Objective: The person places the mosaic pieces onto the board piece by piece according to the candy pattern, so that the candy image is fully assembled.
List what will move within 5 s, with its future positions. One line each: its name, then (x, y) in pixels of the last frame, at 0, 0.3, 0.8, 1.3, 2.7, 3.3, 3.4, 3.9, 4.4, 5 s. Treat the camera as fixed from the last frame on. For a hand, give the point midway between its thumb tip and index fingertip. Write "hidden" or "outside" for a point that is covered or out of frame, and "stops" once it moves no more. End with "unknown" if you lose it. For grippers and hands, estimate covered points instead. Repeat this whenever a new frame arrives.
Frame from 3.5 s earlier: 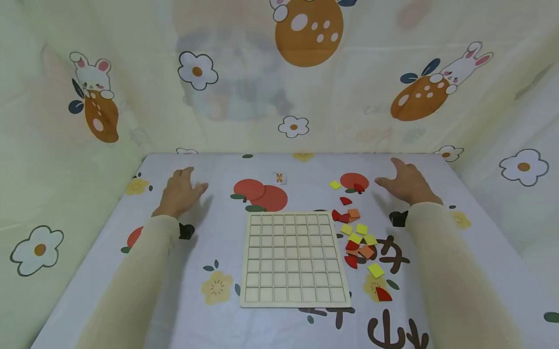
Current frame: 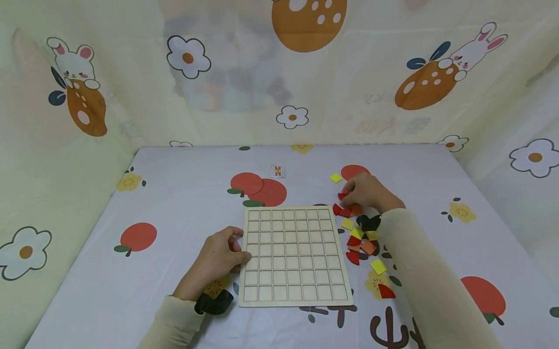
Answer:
red quarter-circle mosaic piece: (341, 196) (339, 194) (324, 196) (310, 202) (285, 210) (280, 212) stops
right hand: (348, 199) (345, 198) (330, 198) (317, 204) (293, 214) (288, 215) stops

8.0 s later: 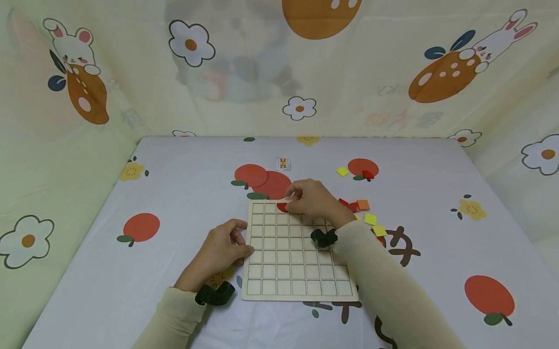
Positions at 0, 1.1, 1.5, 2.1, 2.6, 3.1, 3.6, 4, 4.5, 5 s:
yellow square mosaic piece: (342, 172) (341, 170) (338, 172) (333, 177) (328, 181) (318, 188) (308, 193) (300, 198) (296, 204) (295, 206)
right hand: (296, 201) (351, 173) (348, 174) (340, 177) (336, 183) (325, 188) (317, 195) (309, 199) (305, 205) (304, 206)

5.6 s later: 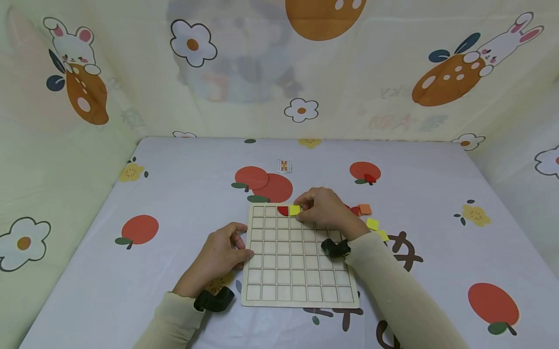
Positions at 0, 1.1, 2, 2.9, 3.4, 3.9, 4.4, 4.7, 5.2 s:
red quarter-circle mosaic piece: (344, 208) (344, 208) (344, 206) (343, 205) (330, 205) (312, 208) (307, 211) stops
right hand: (304, 211) (353, 199) (351, 206) (351, 206) (340, 204) (323, 205) (319, 205) stops

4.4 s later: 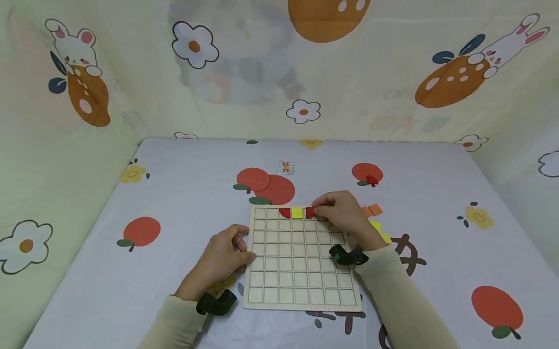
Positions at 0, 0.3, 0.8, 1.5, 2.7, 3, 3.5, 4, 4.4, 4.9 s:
right hand: (321, 207) (320, 207) (320, 208) (341, 194) (350, 211) (351, 216) (353, 218) (356, 220) (350, 209) (348, 213)

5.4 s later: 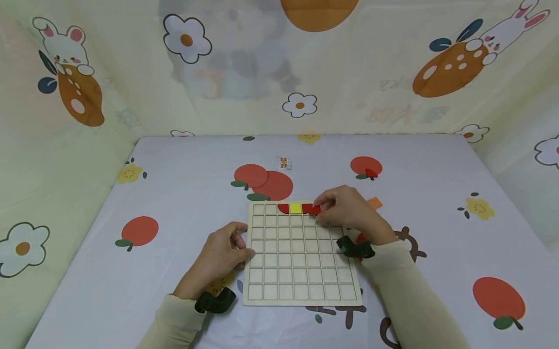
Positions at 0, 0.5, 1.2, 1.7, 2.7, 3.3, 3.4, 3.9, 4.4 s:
red quarter-circle mosaic piece: (314, 210) (291, 218) (285, 219) stops
orange square mosaic piece: hidden (367, 207) (367, 207) (367, 207) (367, 207) (367, 207) (367, 207) (364, 207) (353, 206)
right hand: (323, 211) (301, 219) (295, 219) (293, 220) (302, 211) (365, 197) (367, 200) (366, 205) (359, 202)

